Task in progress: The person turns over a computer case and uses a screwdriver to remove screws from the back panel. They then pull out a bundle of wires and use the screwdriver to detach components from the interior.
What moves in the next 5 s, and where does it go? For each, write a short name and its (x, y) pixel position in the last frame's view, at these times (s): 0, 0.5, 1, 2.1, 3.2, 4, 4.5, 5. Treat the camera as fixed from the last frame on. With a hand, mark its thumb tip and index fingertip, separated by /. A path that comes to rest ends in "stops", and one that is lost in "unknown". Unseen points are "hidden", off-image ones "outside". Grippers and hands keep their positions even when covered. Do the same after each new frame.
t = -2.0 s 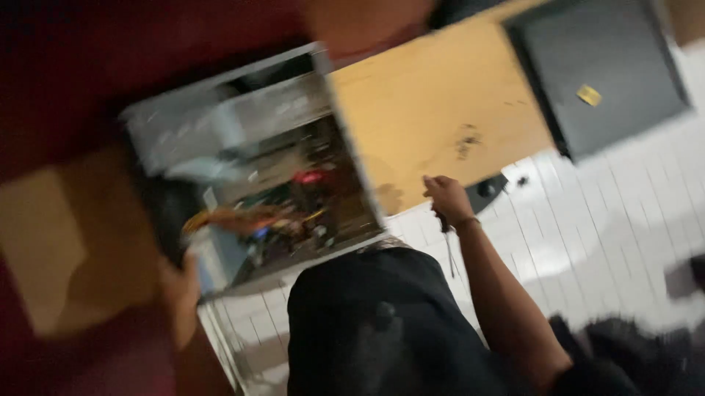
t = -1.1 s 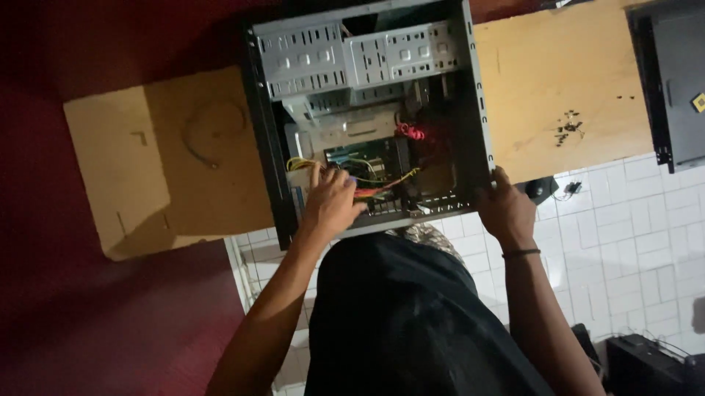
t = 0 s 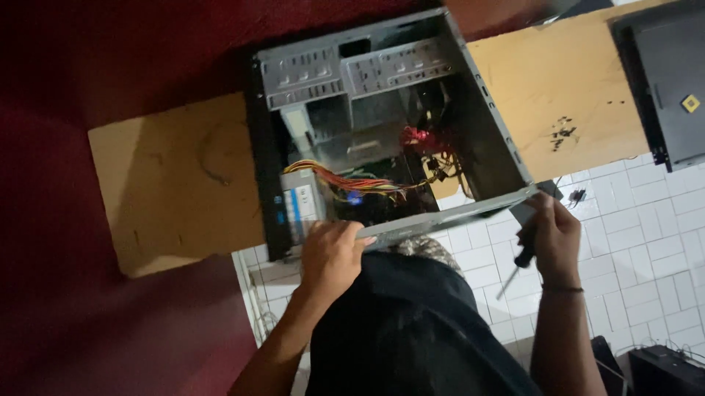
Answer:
grey metal computer case: (380, 137) (385, 152) (382, 143) (360, 34) (339, 13) stops
screwdriver with black and red handle: (522, 261) (526, 268) (492, 245) (494, 150) (474, 179) (393, 171) (432, 165) (461, 161)
bundle of thin wires: hidden hidden hidden hidden hidden (399, 109) (404, 112) (378, 123)
left hand: (370, 234)/(359, 235) (356, 149)/(342, 149) (331, 103)/(328, 106) outside (310, 193)/(310, 197) (369, 173)/(368, 166) (416, 117)/(399, 119) (374, 145)/(374, 150)
right hand: (539, 197)/(523, 197) (521, 204)/(499, 210) (497, 183)/(479, 213) (515, 44)/(481, 94) (457, 116)/(452, 128) (384, 120)/(383, 126) (375, 171)/(388, 165) (487, 149)/(482, 157)

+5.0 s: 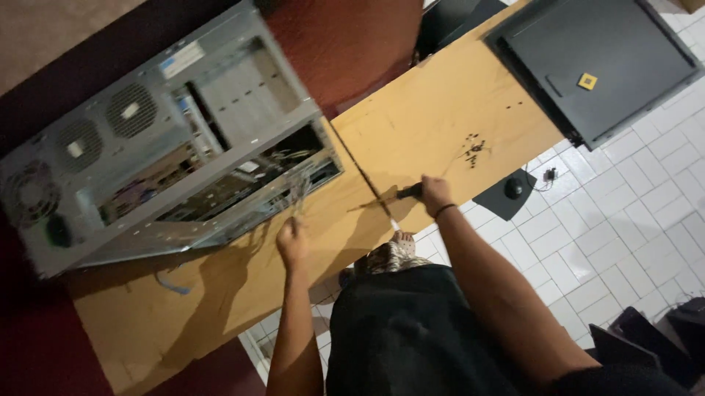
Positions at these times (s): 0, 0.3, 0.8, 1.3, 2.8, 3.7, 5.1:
screwdriver with black and red handle: (399, 195) (390, 194) (359, 163) stops
bundle of thin wires: (296, 198) (292, 196) (289, 202) (300, 195) (317, 213) (312, 195) (310, 214)
left hand: (298, 220)/(302, 222) (283, 212)/(295, 224) (281, 218)/(271, 219) (283, 198)/(279, 192) (292, 218)/(284, 218) (307, 190)/(315, 201) (301, 196)/(312, 200)
right hand: (421, 175)/(421, 182) (402, 176)/(411, 175) (484, 152)/(489, 150) (501, 158)/(502, 156) (307, 210)/(313, 207) (320, 209)/(324, 205) (313, 200)/(318, 208)

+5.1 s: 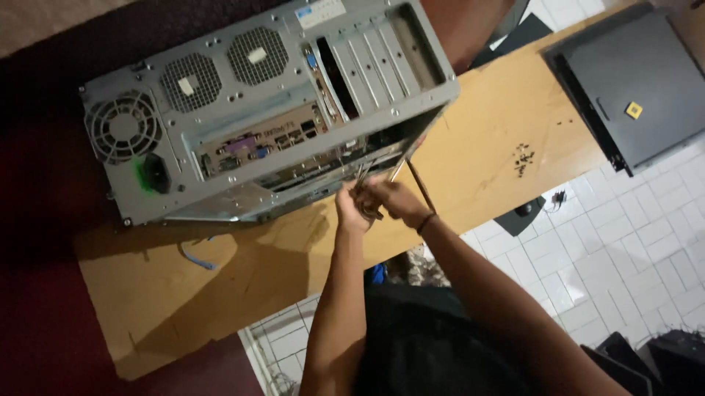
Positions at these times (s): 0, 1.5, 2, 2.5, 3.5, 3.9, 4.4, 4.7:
bundle of thin wires: (365, 196) (363, 188) (362, 193) (362, 202) (359, 202) (367, 196) (373, 188) (369, 182)
blue SATA cable: (194, 254) (194, 254) (194, 254) (194, 254) (194, 254) (194, 254) (228, 243) (242, 238)
left hand: (356, 176)/(367, 182) (356, 180)/(365, 185) (351, 192)/(356, 196) (347, 198)/(363, 217) (356, 195)/(361, 201) (252, 240)/(239, 254) (239, 209)/(232, 214) (261, 250)/(260, 247)
right hand: (373, 181)/(373, 190) (378, 209)/(383, 209) (367, 186)/(372, 195) (357, 194)/(365, 200) (354, 189)/(353, 189) (356, 186)/(360, 197) (363, 187)/(367, 197) (361, 179)/(366, 192)

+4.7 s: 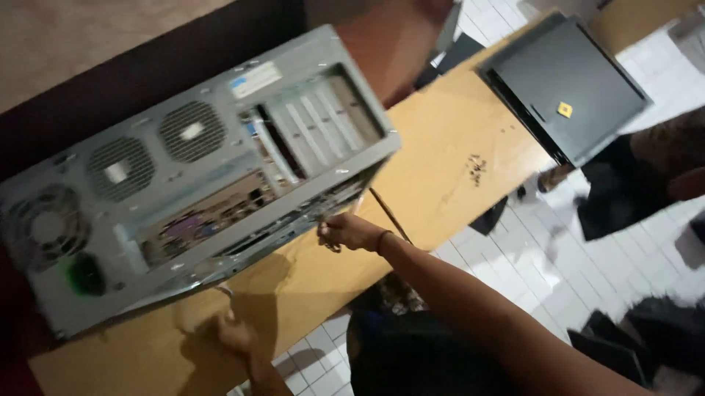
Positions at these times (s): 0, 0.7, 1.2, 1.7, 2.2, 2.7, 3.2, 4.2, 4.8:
bundle of thin wires: (328, 233) (312, 221) (321, 225) (323, 231) (319, 241) (321, 237) (317, 231) (308, 232) (311, 243)
blue SATA cable: (207, 308) (487, 185) (453, 167) stops
left hand: (230, 315)/(229, 312) (455, 244)/(457, 246) (312, 288)/(311, 294) (314, 232)/(327, 231) (310, 226)/(322, 242) (306, 224)/(320, 237) (309, 228)/(319, 231) (310, 239)/(318, 243) (306, 234)/(318, 241)
right hand: (320, 232)/(326, 243) (321, 242)/(318, 235) (317, 229)/(322, 235) (322, 230)/(322, 233) (349, 211)/(348, 209) (322, 216)/(322, 213) (317, 219)/(321, 227) (303, 237)/(303, 227) (317, 232)/(319, 239)

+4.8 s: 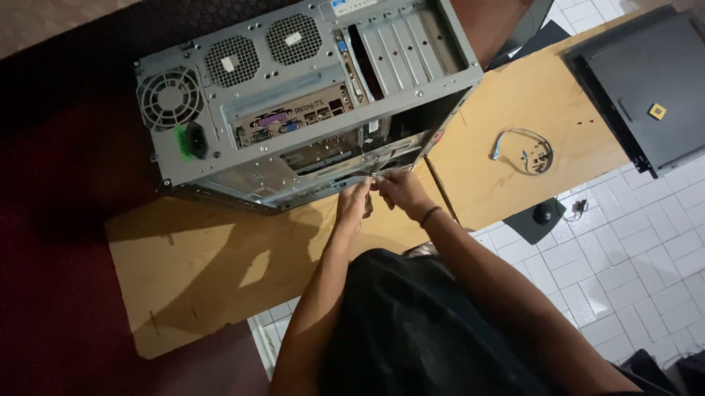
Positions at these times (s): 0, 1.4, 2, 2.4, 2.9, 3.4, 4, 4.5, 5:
right hand: (378, 180)/(378, 188) (384, 183)/(382, 183) (381, 177)/(382, 183) (381, 178)/(378, 178) (375, 175)/(378, 181) (379, 178)/(381, 173) (372, 180)/(379, 184) (382, 180)/(375, 176) (375, 180)/(379, 181)

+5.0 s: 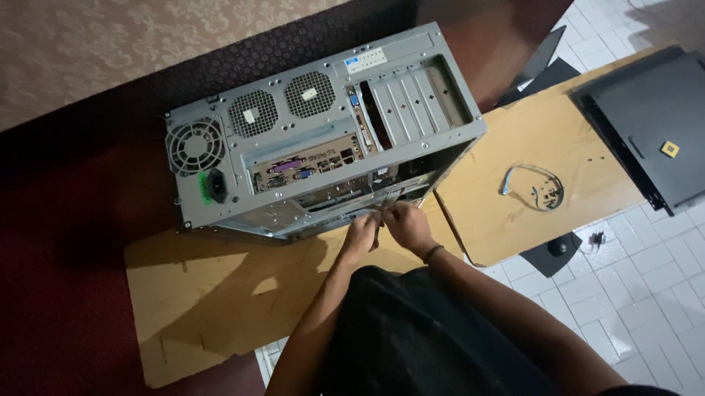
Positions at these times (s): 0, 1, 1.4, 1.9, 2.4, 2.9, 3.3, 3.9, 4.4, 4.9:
right hand: (383, 215)/(387, 217) (378, 214)/(387, 217) (386, 216)/(388, 218) (388, 220)/(388, 221) (387, 217)/(389, 223) (391, 211)/(399, 222) (389, 211)/(391, 217) (390, 219)/(385, 217) (388, 219)/(390, 218) (390, 219)/(393, 230)

